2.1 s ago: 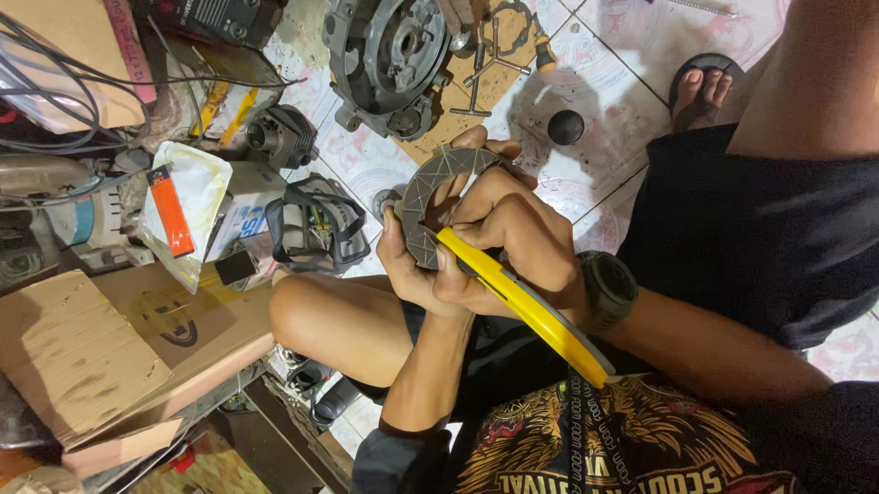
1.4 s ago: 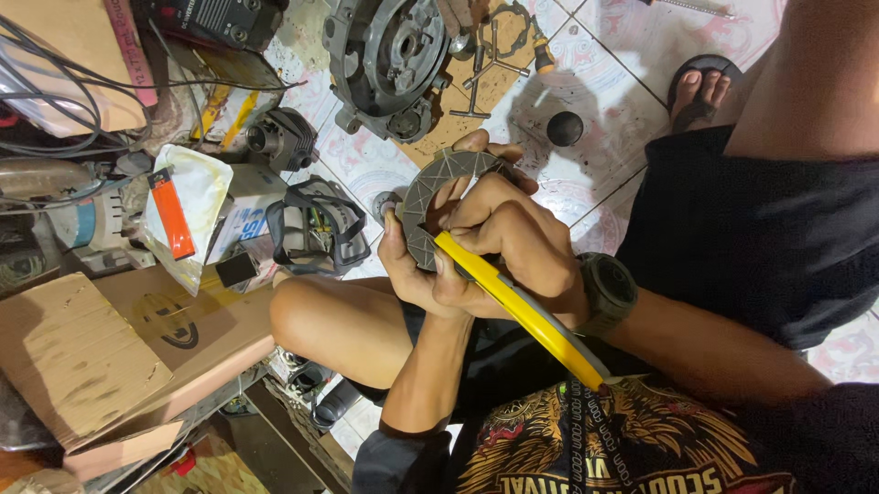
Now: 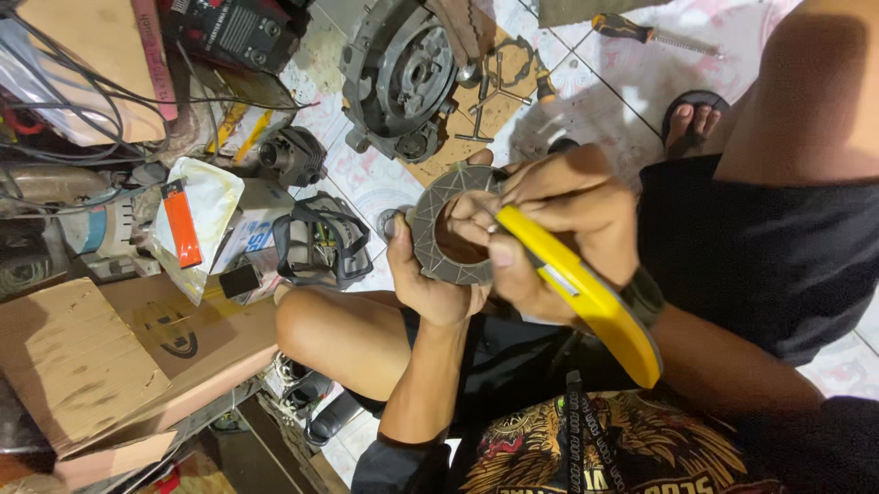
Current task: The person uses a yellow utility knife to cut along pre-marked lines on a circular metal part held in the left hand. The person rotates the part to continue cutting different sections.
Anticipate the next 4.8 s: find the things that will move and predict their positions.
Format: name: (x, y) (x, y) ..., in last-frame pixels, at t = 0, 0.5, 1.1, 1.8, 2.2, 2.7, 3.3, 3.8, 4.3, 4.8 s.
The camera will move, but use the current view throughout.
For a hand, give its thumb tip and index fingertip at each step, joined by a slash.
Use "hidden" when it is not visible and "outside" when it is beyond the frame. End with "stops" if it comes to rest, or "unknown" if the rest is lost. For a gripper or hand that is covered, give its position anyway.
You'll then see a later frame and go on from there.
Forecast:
yellow utility knife: (574, 284) (587, 213) (605, 240) (633, 244) (563, 267) (535, 279) (533, 283) (530, 285) (535, 286) (539, 284)
grey grooved metal ring: (467, 225) (491, 210) (480, 217) (470, 240) (465, 243) stops
left hand: (396, 228)/(475, 222) (441, 214)/(468, 172) (428, 227)/(460, 162) (411, 224)/(482, 187) (405, 232)/(445, 199) (397, 236)/(477, 183) (403, 235)/(466, 188) (403, 233)/(469, 185) stops
right hand: (501, 250)/(501, 230) (523, 163)/(554, 152) (533, 190)/(558, 169) (520, 233)/(521, 221) (466, 258)/(486, 221) (456, 270)/(469, 233) (454, 267)/(470, 235) (451, 271)/(468, 239) (457, 274)/(471, 241) (460, 274)/(471, 243)

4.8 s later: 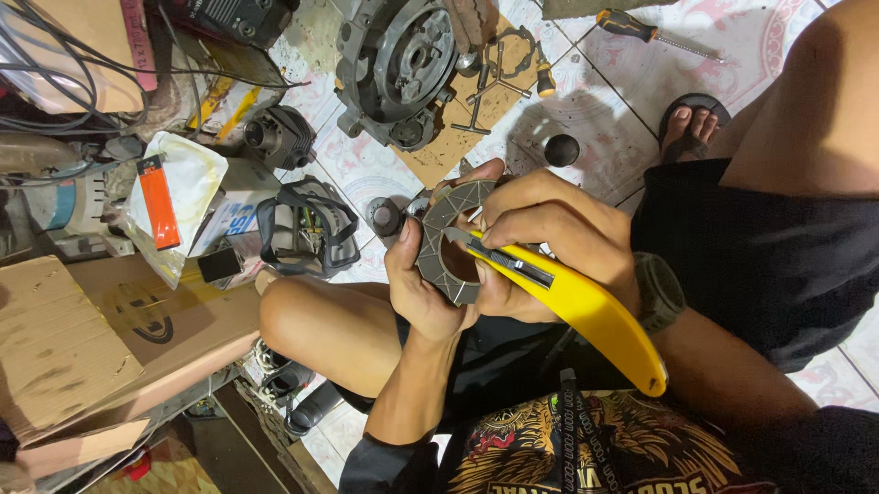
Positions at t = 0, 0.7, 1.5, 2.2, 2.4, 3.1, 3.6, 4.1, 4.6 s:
yellow utility knife: (563, 290) (566, 283) (569, 285) (567, 284) (571, 283) (572, 287) (572, 285) (570, 291) (598, 279)
right hand: (479, 275)/(491, 242) (483, 275)/(497, 236) (482, 268)/(497, 236) (484, 275)/(497, 238) (488, 271)/(501, 232) (492, 273)/(499, 236) (489, 275)/(499, 236) (493, 284)/(495, 245) (509, 275)/(511, 236)

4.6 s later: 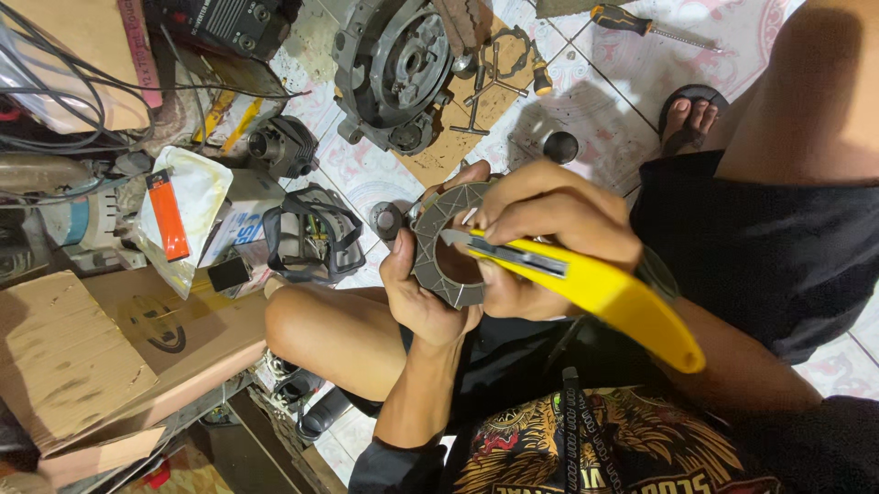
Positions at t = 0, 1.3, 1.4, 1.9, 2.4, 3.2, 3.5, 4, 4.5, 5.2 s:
yellow utility knife: (575, 277) (552, 303) (551, 305) (555, 299) (559, 304) (557, 298) (556, 298) (557, 295) (558, 296) (564, 300)
right hand: (487, 276)/(492, 238) (464, 283)/(475, 254) (467, 287)/(475, 261) (471, 271)/(482, 247) (472, 286)/(482, 254) (473, 274)/(480, 249) (472, 279)/(480, 254) (473, 272)/(479, 248) (473, 272)/(479, 248) (480, 280)/(486, 255)

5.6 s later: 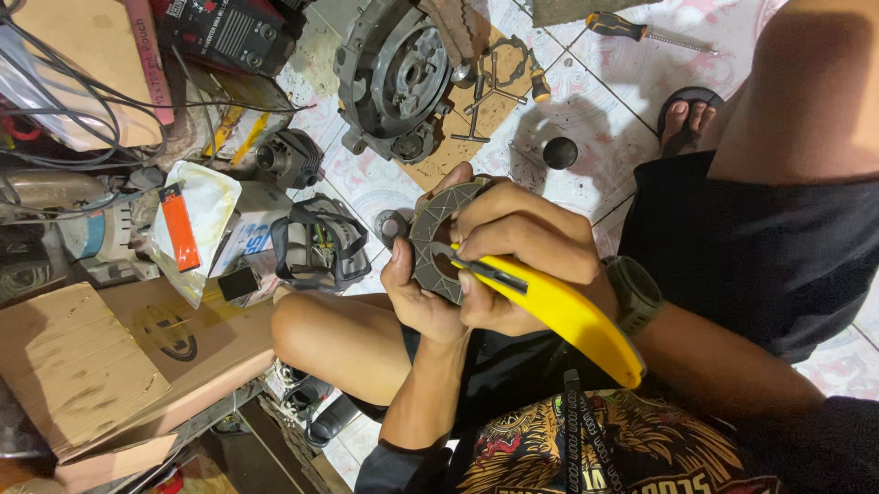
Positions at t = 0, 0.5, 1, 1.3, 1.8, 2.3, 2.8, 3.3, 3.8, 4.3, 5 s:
yellow utility knife: (543, 296) (544, 287) (583, 249) (553, 271) (538, 288) (514, 299) stops
grey grooved metal ring: (460, 243) (460, 237) (474, 226) (462, 234) (453, 227) (450, 226) (455, 224) stops
left hand: (402, 248)/(457, 186) (403, 248)/(455, 175) (406, 224)/(457, 174) (373, 245)/(453, 181) (389, 240)/(435, 156) (396, 247)/(443, 159) (398, 252)/(443, 162) (403, 243)/(444, 156) (402, 246)/(442, 157) (404, 245)/(445, 157) (412, 247)/(445, 159)
right hand: (461, 283)/(464, 258) (461, 272)/(470, 244) (498, 229)/(517, 195) (469, 267)/(480, 231) (452, 265)/(458, 247) (438, 273)/(446, 241) (435, 273)/(444, 238) (437, 265)/(448, 229) (435, 269)/(446, 233) (438, 270)/(450, 237) (446, 259)/(458, 242)

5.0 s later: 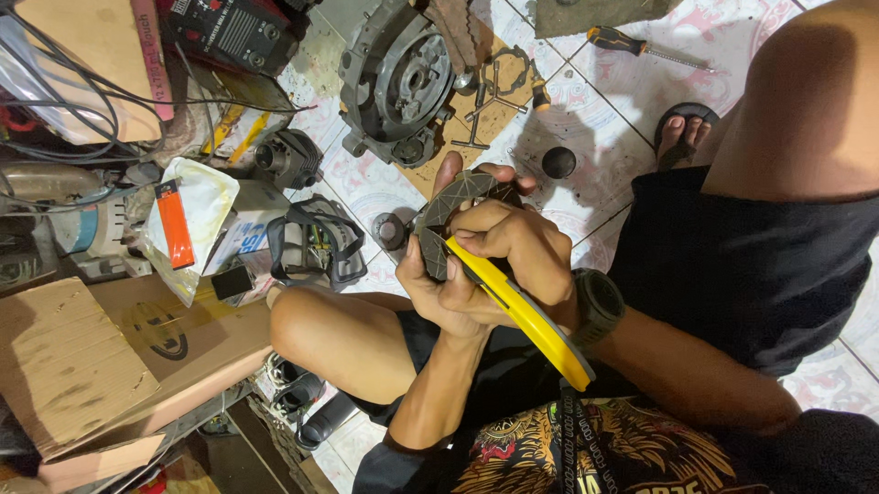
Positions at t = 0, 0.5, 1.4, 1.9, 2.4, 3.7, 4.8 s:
left hand: (419, 251)/(454, 166) (420, 252)/(457, 167) (418, 251)/(455, 167) (433, 264)/(468, 171) (429, 264)/(467, 169) (424, 252)/(461, 173) (425, 251)/(466, 170)

